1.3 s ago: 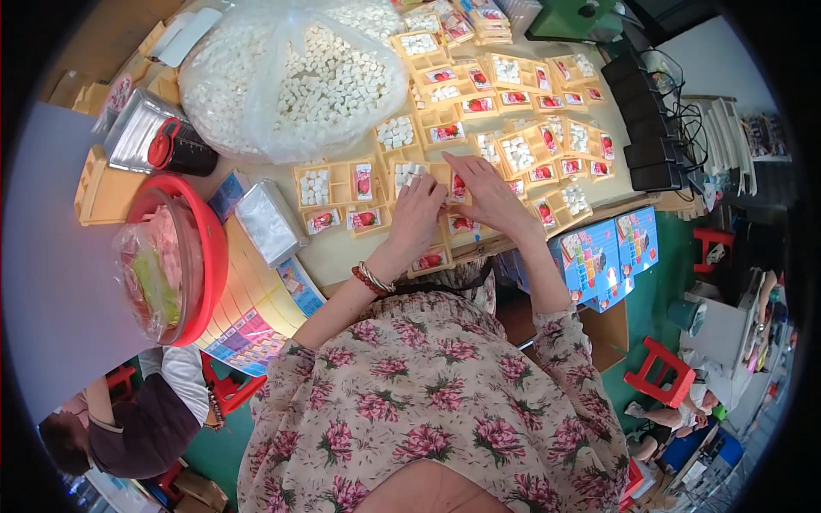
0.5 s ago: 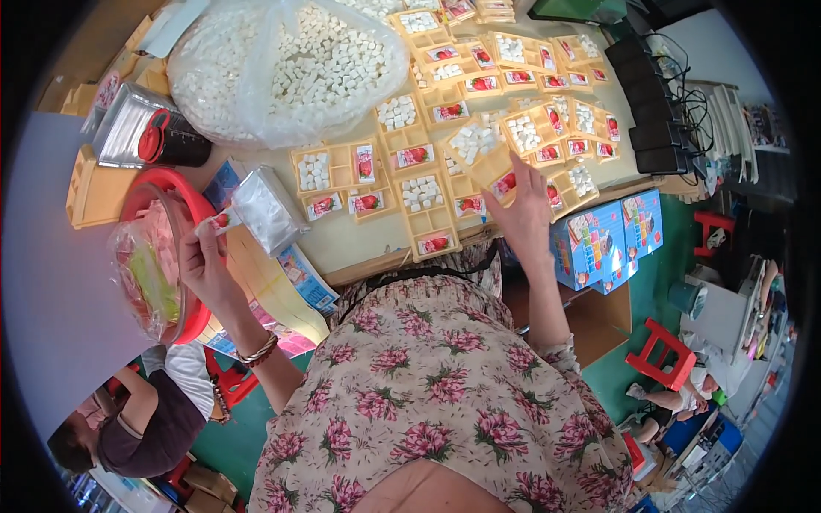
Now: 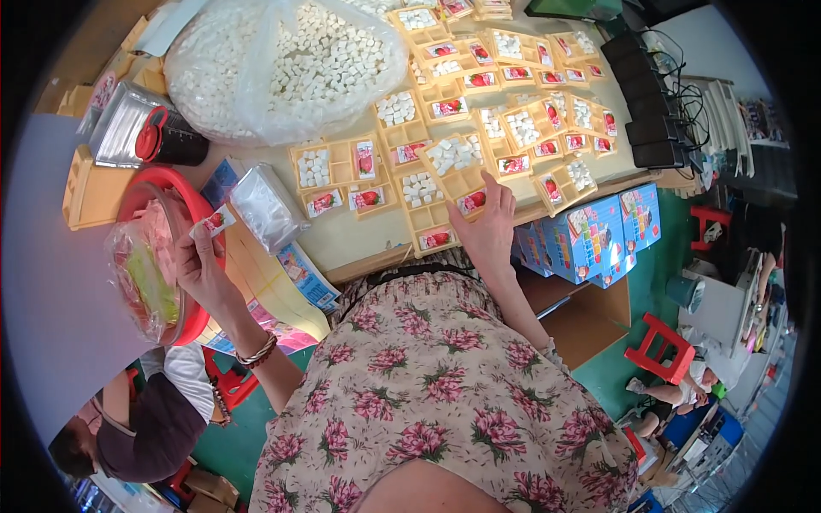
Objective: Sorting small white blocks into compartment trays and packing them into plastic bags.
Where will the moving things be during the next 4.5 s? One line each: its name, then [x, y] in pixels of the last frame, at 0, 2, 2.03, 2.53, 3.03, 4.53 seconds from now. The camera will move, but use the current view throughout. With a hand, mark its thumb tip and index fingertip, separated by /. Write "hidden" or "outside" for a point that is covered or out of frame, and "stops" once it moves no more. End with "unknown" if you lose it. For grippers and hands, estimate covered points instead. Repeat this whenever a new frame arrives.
small strawberry-print packet: [216, 222] [175, 305] [171, 307] [172, 265] [172, 265] hidden
yellow compartment tray with white blocks: [333, 163] [333, 167] [334, 167] [338, 164] [378, 171] [345, 172]
left hand: [197, 227]/[210, 231] [166, 312]/[169, 311] [161, 317]/[163, 315] [239, 252]/[232, 241] [373, 219]/[368, 200] [328, 187]/[319, 171]
right hand: [455, 206]/[488, 173] [366, 181]/[353, 133] [367, 181]/[354, 133] [366, 184]/[365, 139] [394, 195]/[409, 153] [355, 208]/[366, 171]

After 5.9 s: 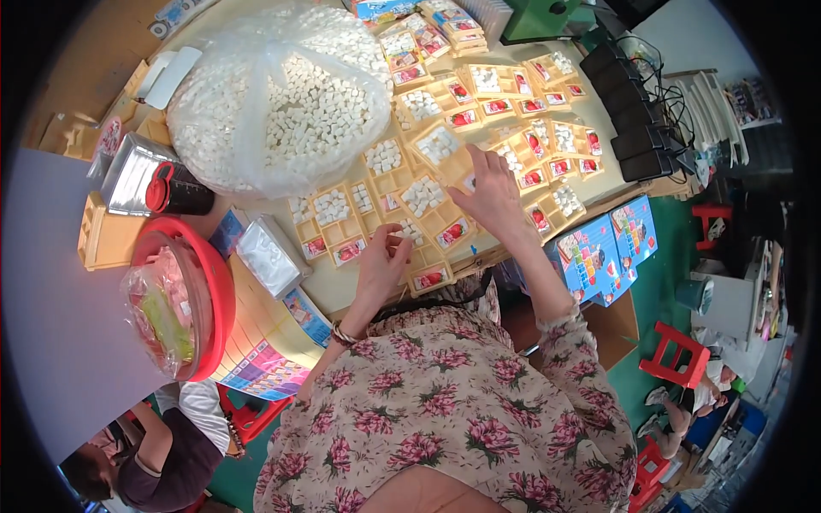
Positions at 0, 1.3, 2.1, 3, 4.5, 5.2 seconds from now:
yellow compartment tray with white blocks: [434, 212] [411, 223] stops
yellow compartment tray with white blocks: [448, 159] [460, 198] stops
yellow compartment tray with white blocks: [434, 101] [434, 101] [434, 101] [430, 98] [423, 117] [423, 117]
left hand: [407, 239]/[404, 233] [386, 223]/[387, 235] [375, 227]/[363, 227] [381, 239]/[378, 236] [389, 241]/[388, 238] [387, 241]/[387, 239]
right hand: [453, 190]/[472, 146] [461, 225]/[483, 187] [454, 159]/[460, 128] [439, 124]/[409, 115] [516, 97]/[491, 65] [511, 112]/[498, 70]

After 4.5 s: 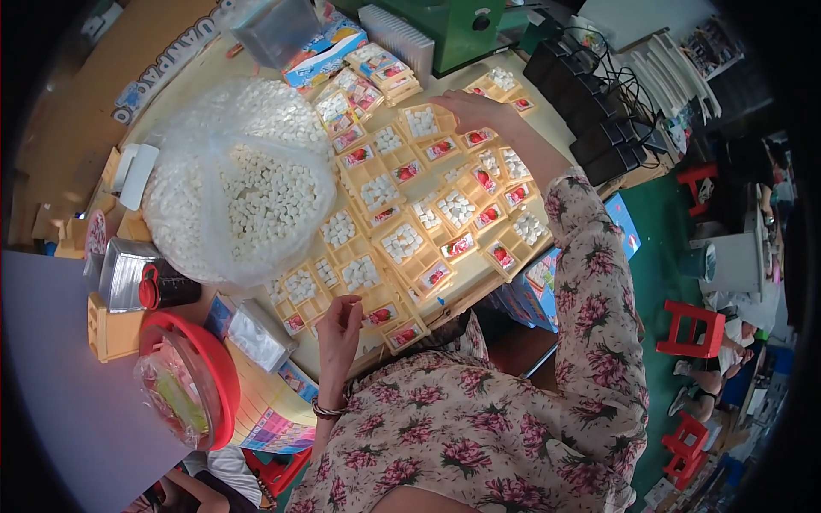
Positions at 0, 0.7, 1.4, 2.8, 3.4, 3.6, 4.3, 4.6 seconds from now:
yellow compartment tray with white blocks: [436, 121] [438, 125] [421, 138] stops
right hand: [463, 127]/[432, 99] [458, 146]/[437, 104] [422, 166]/[431, 130] [455, 128]/[477, 77] [454, 112]/[470, 89] [448, 105]/[463, 88] [476, 108]/[479, 104] [469, 102]/[469, 97]

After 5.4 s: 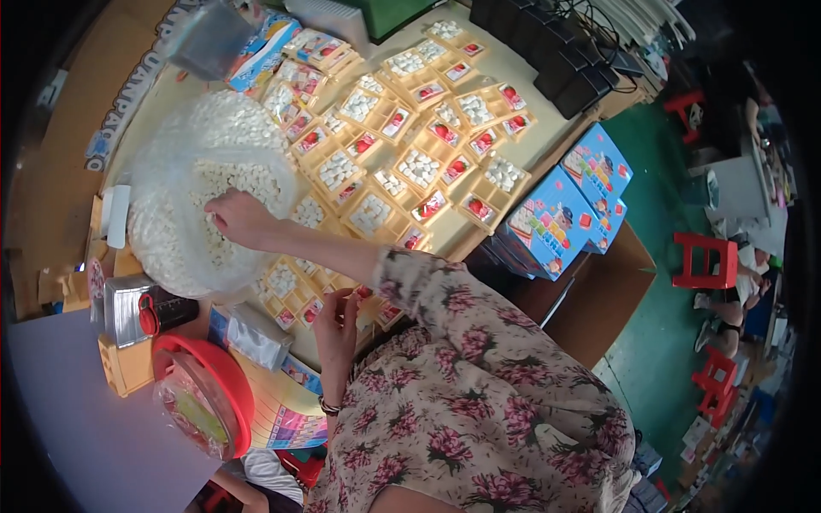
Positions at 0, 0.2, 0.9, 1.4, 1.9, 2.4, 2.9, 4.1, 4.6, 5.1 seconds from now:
yellow compartment tray with white blocks: [491, 190] [491, 190] [491, 190] [489, 191] [473, 206] [362, 259] stops
yellow compartment tray with white blocks: [490, 104] [490, 104] [490, 104] [490, 104] [490, 104] [490, 104] [490, 104] [490, 104] [492, 101] [462, 131]
yellow compartment tray with white blocks: [430, 153] [430, 153] [430, 153] [430, 153] [430, 153] [430, 153] [430, 153] [426, 156] [421, 174] [417, 174]
left hand: [351, 301]/[348, 294] [350, 306]/[347, 300] [399, 291]/[398, 279] [479, 227]/[462, 208] [468, 248]/[459, 230] [390, 298]/[393, 292] [399, 297]/[407, 288] [410, 189]/[407, 125] [392, 182]/[429, 132] [389, 174]/[431, 141]
right hand: [214, 224]/[211, 217] [241, 227]/[240, 223] [520, 176]/[508, 155] [514, 158]/[513, 154] [496, 160]/[494, 156] [348, 215]/[346, 211] [374, 177]/[369, 172] [510, 118]/[481, 85] [508, 120]/[487, 82] [469, 158]/[471, 116]

